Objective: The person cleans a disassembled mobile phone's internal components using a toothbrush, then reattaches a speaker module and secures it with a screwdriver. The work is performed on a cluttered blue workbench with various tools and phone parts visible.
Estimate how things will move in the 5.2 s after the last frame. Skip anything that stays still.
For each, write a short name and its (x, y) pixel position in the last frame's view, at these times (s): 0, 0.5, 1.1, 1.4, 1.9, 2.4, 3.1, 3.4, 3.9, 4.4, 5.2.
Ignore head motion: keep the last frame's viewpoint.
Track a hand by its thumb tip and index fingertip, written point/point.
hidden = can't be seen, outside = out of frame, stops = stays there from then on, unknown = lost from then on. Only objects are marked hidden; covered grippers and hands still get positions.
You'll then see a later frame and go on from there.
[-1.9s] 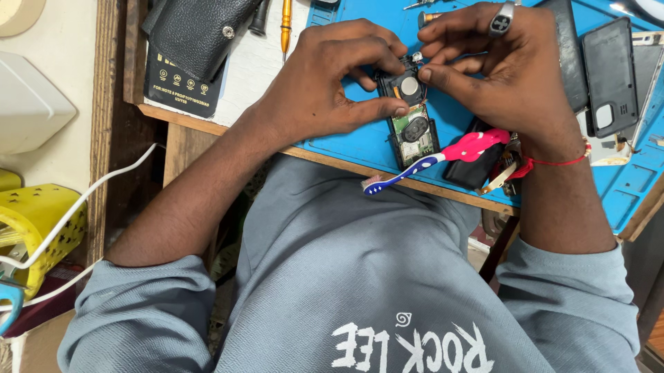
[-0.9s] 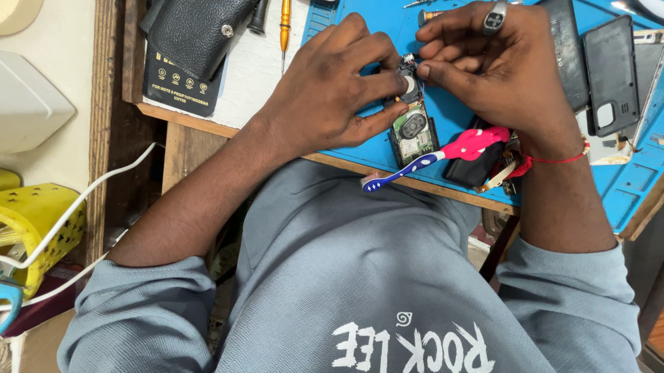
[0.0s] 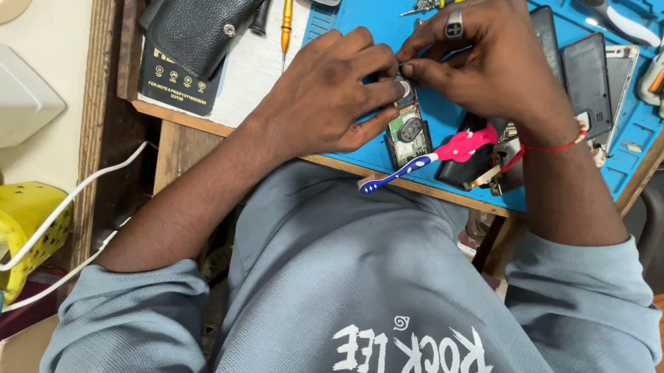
left hand: (396, 116)/(387, 97) (396, 116)/(396, 96) (393, 119)/(394, 93) (392, 119)/(395, 81) (399, 121)/(402, 52) (389, 116)/(400, 57) (396, 123)/(386, 70) (395, 124)/(386, 73) (396, 123)/(388, 76) (399, 120)/(391, 75) (400, 118)/(395, 69)
right hand: (417, 66)/(413, 59) (423, 66)/(419, 57) (413, 60)/(415, 51) (415, 60)/(411, 50) (414, 57)/(411, 36) (419, 84)/(417, 55) (412, 80)/(413, 68) (413, 66)/(416, 55) (410, 69)/(413, 58) (417, 69)/(420, 54) (418, 68)/(426, 53)

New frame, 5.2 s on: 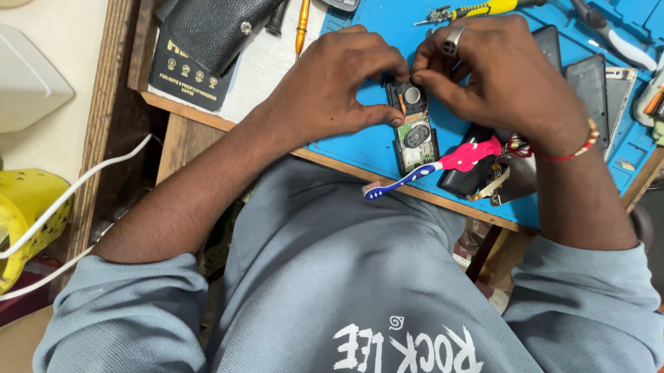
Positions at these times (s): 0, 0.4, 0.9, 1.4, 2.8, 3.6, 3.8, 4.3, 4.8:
right hand: (421, 77)/(430, 63) (430, 97)/(430, 60) (425, 105)/(427, 77) (410, 107)/(422, 79) (420, 71)/(424, 63) (423, 68)/(427, 60) (420, 73)/(424, 64) (422, 74)/(418, 66) (428, 72)/(428, 65)

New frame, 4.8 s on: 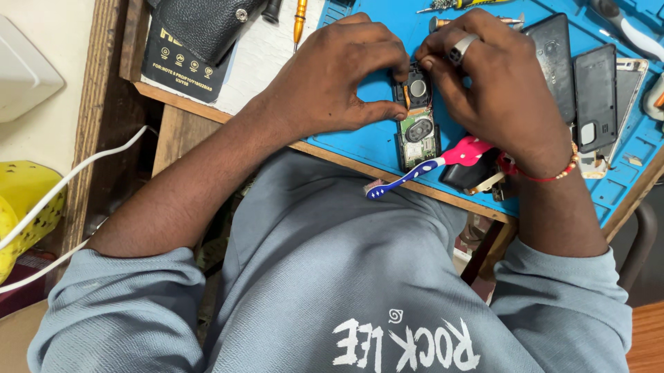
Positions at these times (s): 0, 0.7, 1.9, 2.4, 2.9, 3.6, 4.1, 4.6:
black oval speaker module: (419, 131) (419, 131) (419, 131) (414, 126) (420, 91) (416, 94) (420, 91) (418, 85)
left hand: (402, 120)/(397, 77) (399, 132)/(403, 74) (399, 130)/(411, 57) (399, 125)/(409, 52) (398, 131)/(404, 55) (396, 116)/(399, 86) (386, 90)/(397, 85) (393, 120)/(404, 65)
right hand: (431, 63)/(431, 56) (427, 70)/(432, 57) (448, 94)/(462, 75) (428, 144)/(422, 111) (435, 95)/(442, 90) (412, 119)/(435, 108) (409, 108)/(428, 80) (422, 97)/(428, 80)

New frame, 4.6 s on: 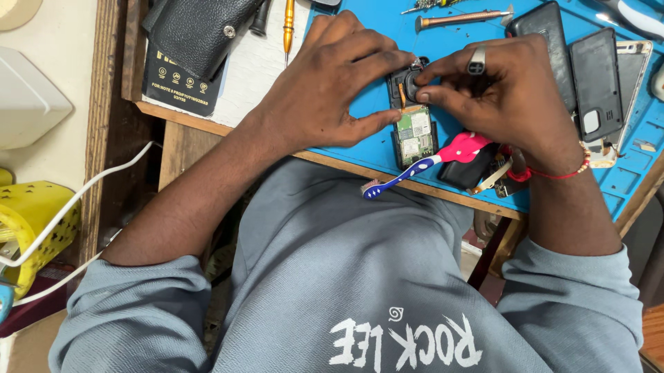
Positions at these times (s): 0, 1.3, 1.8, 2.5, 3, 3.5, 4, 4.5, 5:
opened mobile phone with green circuit board: (412, 114) (405, 116) (407, 114) (411, 115) (410, 114) (407, 114) (411, 115) (407, 111) (396, 104)
pink and blue toothbrush: (435, 159) (435, 159) (435, 159) (429, 168) (618, 90) (604, 48) (602, 40) (611, 45) (637, 69)
left hand: (394, 120)/(401, 65) (401, 120)/(396, 96) (399, 110)/(404, 90) (412, 111)/(408, 96) (408, 109)/(406, 96) (401, 102)/(398, 89) (404, 106)/(414, 89) (412, 178)/(445, 72) (399, 166)/(436, 62)
right hand: (423, 94)/(427, 77) (540, 21)/(553, 21) (522, 97)/(540, 73) (446, 183)/(413, 163) (619, 104)/(642, 81) (633, 51)/(629, 39) (636, 50)/(638, 34) (647, 66)/(647, 55) (646, 39)/(622, 45)

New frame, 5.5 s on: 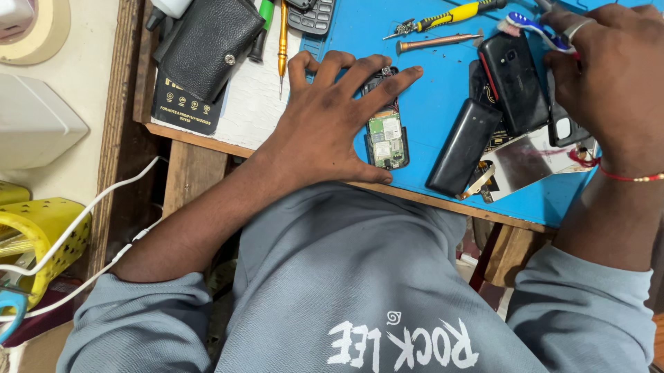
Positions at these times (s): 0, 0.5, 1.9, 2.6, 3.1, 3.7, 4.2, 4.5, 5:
opened mobile phone with green circuit board: (385, 119) (377, 119) (395, 103) (398, 103) stops
yellow and black screwdriver: (456, 13) (456, 13) (456, 13) (456, 13) (456, 13) (456, 13) (456, 13) (456, 13) (441, 24)
left hand: (386, 186)/(416, 73) (372, 189)/(415, 75) (380, 180)/(413, 69) (379, 156)/(412, 68) (384, 158)/(417, 69) (390, 155)/(424, 64) (386, 160)/(419, 62) stops
right hand: (555, 58)/(554, 26) (486, 67)/(489, 55) (476, 87)/(476, 81) (447, 111)/(437, 107) (417, 151)/(414, 146) (442, 154)/(435, 149) (504, 68)/(498, 63) (476, 60)/(469, 56) (492, 43)/(485, 37)

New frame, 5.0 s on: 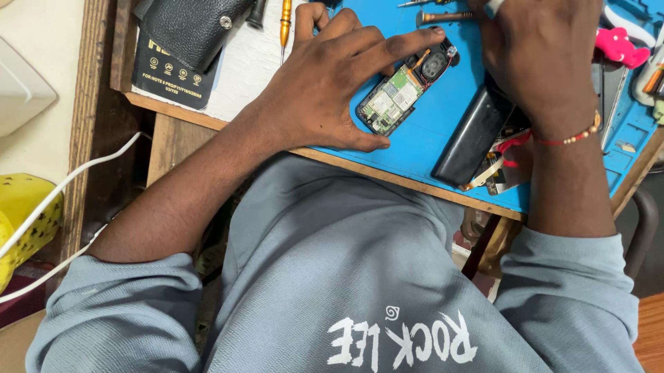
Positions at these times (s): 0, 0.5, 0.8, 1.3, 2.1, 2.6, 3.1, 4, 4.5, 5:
yellow and black screwdriver: (456, 1) (553, 4) (632, 6) (485, 83) (482, 65) (472, 55) (466, 51) (462, 50) (467, 47) (461, 54)
left hand: (384, 144)/(426, 41) (380, 141)/(427, 41) (387, 142)/(428, 40) (386, 148)/(428, 37) (387, 152)/(429, 37) (388, 150)/(431, 37) (390, 155)/(431, 37) (395, 116)/(434, 36) (394, 125)/(426, 46) (390, 117)/(401, 80)
right hand: (498, 26)/(493, 20) (562, 53)/(576, 31) (588, 63)/(602, 36) (477, 95)/(503, 53) (481, 79)/(512, 33) (470, 69)/(505, 24) (466, 67)/outside (462, 63)/outside (467, 65)/outside (457, 70)/(484, 27)

